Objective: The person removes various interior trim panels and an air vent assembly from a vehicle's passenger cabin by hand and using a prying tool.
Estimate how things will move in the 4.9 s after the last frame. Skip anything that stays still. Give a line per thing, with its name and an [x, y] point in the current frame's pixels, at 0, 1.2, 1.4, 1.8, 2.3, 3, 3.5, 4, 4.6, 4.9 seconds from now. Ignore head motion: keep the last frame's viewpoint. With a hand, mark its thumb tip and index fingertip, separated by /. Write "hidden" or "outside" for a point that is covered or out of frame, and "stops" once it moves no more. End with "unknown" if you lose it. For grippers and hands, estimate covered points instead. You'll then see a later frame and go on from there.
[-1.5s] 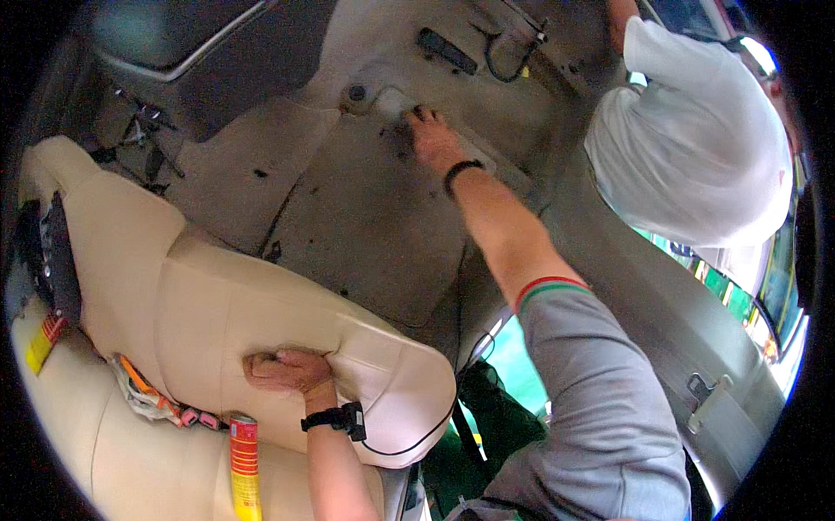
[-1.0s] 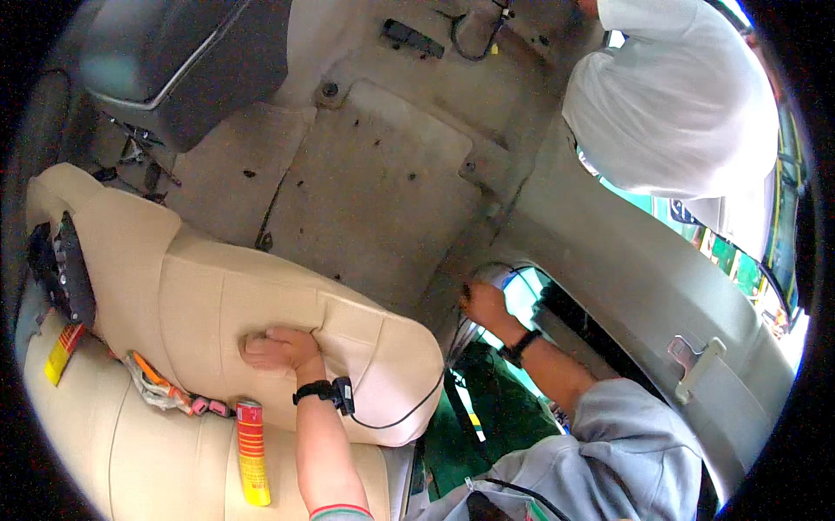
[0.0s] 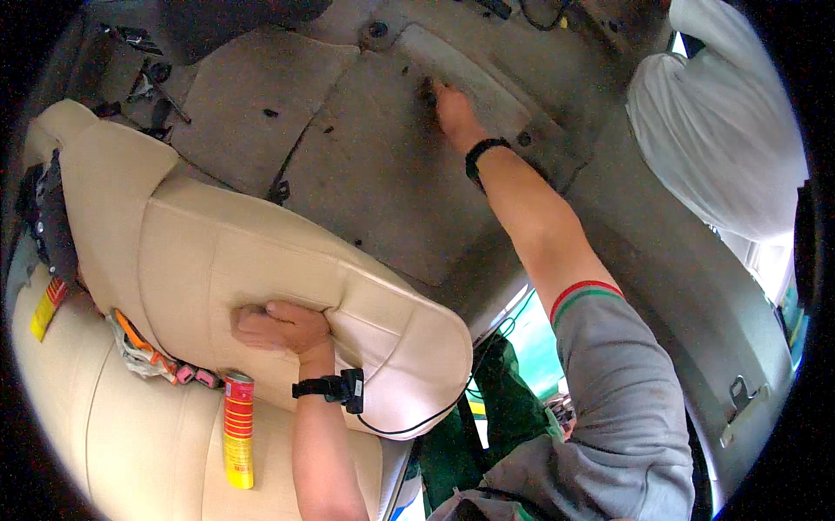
small dark plastic clip: [327, 129] [334, 131] [332, 122] [358, 124] hidden hidden hidden hidden hidden hidden
left hand: [268, 300]/[250, 306] [280, 304]/[267, 311] [281, 304]/[268, 310] [276, 304]/[264, 310] [266, 295]/[250, 304] [271, 318]/[248, 328] [275, 333]/[240, 333] [280, 338]/[254, 334] [273, 340]/[256, 333] [265, 335]/[254, 327]
right hand: [432, 98]/[437, 94] [338, 145]/[335, 141] [329, 128]/[331, 134] [350, 135]/[350, 133] [527, 327]/[531, 322] [473, 43]/[482, 23] [473, 29]/[484, 14] [517, 42]/[522, 31] [454, 15]/[459, 8] outside/[461, 3]

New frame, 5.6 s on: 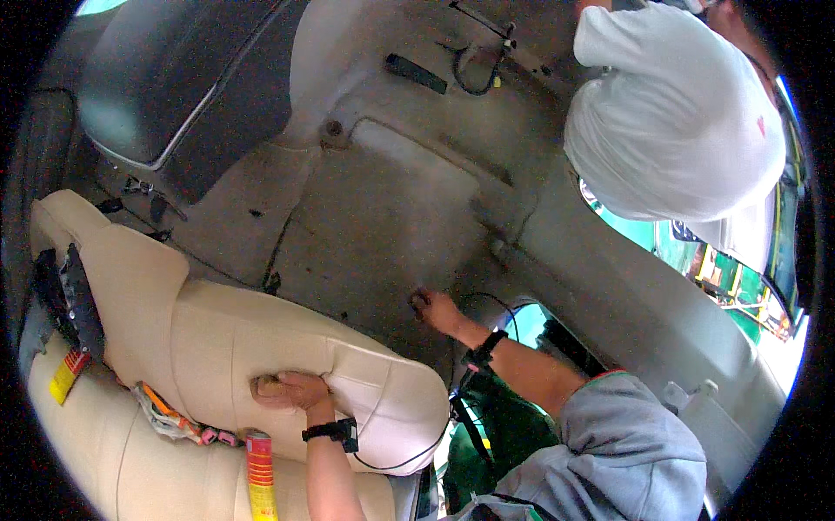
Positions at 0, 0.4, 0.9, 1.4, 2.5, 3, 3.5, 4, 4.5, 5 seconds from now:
small metal screw: [417, 298] [452, 356] [497, 391] [501, 393] [560, 450] [546, 485] [540, 503] outside outside outside
left hand: [278, 372]/[264, 376] [271, 356]/[255, 363] [263, 348]/[247, 356] [265, 345]/[247, 354] [398, 408]/[377, 401] [462, 481]/[453, 478] outside outside [516, 513]/[518, 506] [561, 484]/[562, 476]
right hand: [413, 297]/[415, 298] [450, 358]/[451, 352] [496, 392]/[495, 387] [497, 391]/[498, 392] [562, 448]/[557, 448] [551, 487]/[548, 479] [544, 504]/[538, 500] outside outside outside

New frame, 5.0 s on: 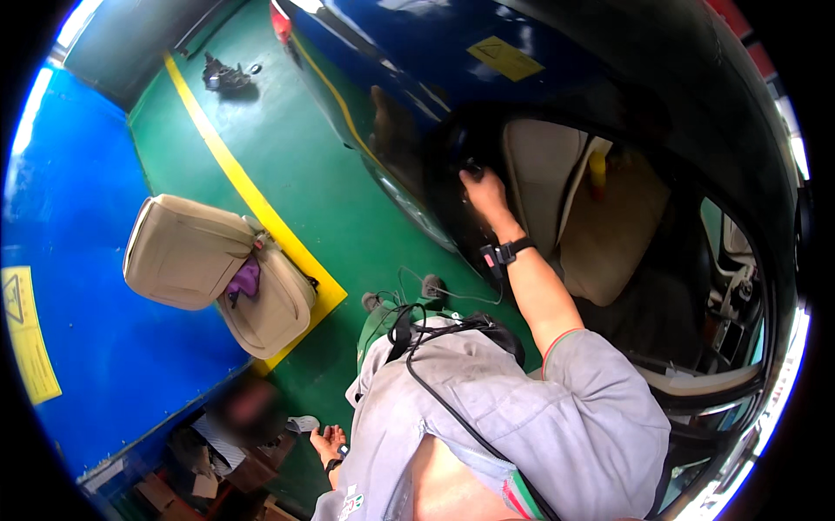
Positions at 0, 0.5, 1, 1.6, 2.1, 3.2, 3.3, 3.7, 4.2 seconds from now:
small metal screw: [480, 227] [475, 220] [469, 214] [329, 156] [238, 97] hidden hidden hidden hidden
left hand: [312, 424]/[327, 424] [288, 397]/[298, 397] [320, 414]/[325, 418] [254, 343]/[259, 349] [172, 232]/[174, 236] [195, 121]/[194, 126] [197, 112]/[196, 117] [213, 44]/[214, 48] [239, 9]/[242, 7]
right hand: [464, 171]/[478, 173] [499, 178]/[494, 186] [474, 204]/[471, 210] [331, 152]/[333, 153] [236, 99]/[244, 99] outside outside outside/[299, 5] [288, 43]/[284, 41]

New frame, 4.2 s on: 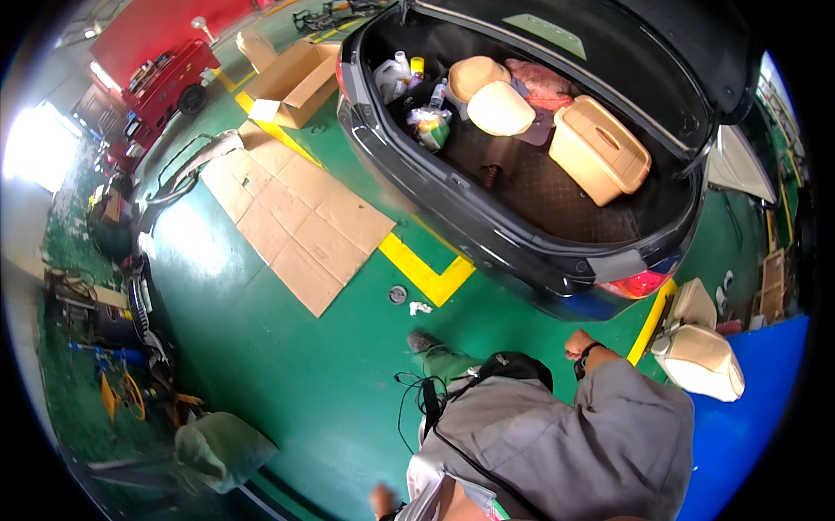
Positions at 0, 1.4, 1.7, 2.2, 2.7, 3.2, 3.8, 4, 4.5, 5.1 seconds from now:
small metal screw: hidden hidden hidden hidden [328, 47] [366, 16] outside outside outside outside
left hand: [396, 482]/[389, 479] [224, 317]/[224, 318] [221, 280]/[221, 282] [236, 215]/[239, 215] [255, 140]/[254, 145] [289, 86]/[288, 91] [326, 52]/[327, 55] [346, 34]/[347, 35] [371, 21]/[372, 23] [408, 13]/[407, 12]
right hand: [567, 346]/[568, 350] [390, 237]/[392, 238] [325, 148]/[327, 148] [293, 86]/[294, 89] [327, 46]/[330, 48] [365, 16]/[367, 17] outside outside outside outside

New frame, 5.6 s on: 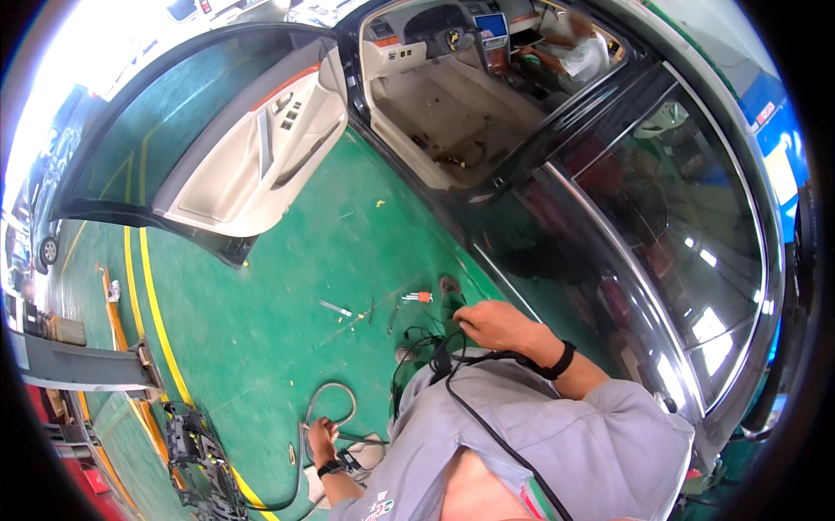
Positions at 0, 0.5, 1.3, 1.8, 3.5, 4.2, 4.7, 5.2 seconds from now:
small metal screw: [457, 318] [429, 310] [436, 302] [441, 289] [433, 163] [454, 176] [469, 180] [466, 176]
left hand: [321, 420]/[328, 419] [371, 478]/[381, 477] [344, 461]/[353, 461] [353, 460]/[362, 461] [267, 223]/[264, 226] [276, 219]/[267, 218] [278, 217]/[268, 214] [281, 221]/[275, 222]
right hand: [466, 324]/[462, 320] [436, 316]/[434, 311] [443, 308]/[440, 303] [446, 294]/[445, 293] [435, 165]/[437, 167] [454, 179]/[458, 181] [468, 183]/[472, 185] [472, 179]/[474, 179]

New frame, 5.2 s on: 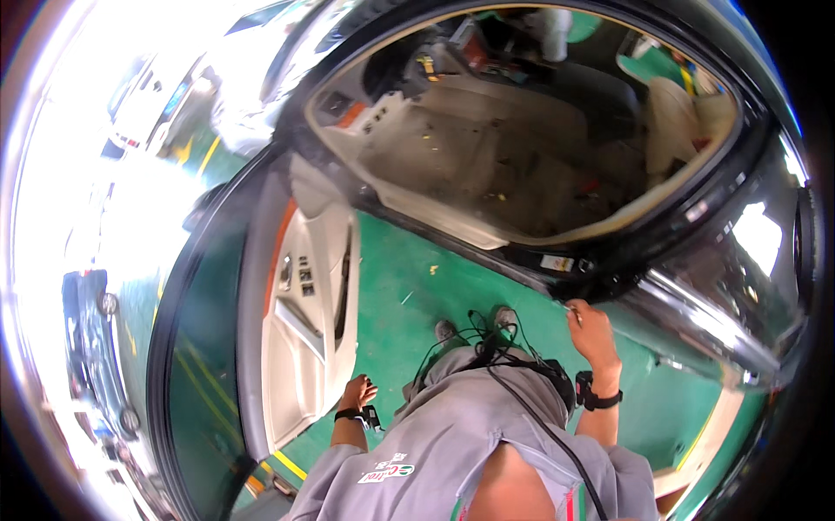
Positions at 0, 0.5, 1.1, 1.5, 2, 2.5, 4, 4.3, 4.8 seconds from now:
left hand: [370, 374]/[366, 380] [375, 379]/[378, 380] [376, 381]/[377, 383] [377, 382]/[374, 384] [381, 383]/[370, 388] [379, 395]/[370, 400] [395, 298]/[393, 301] [389, 226]/[384, 226] [390, 186]/[380, 186]
right hand: [575, 312]/[575, 305] [568, 309]/[568, 301] [567, 312]/[566, 304] [566, 318]/[567, 310] [622, 247]/[625, 225] [545, 238]/[545, 217] [389, 164]/[388, 168] [391, 157]/[389, 159] [366, 145]/[365, 144]

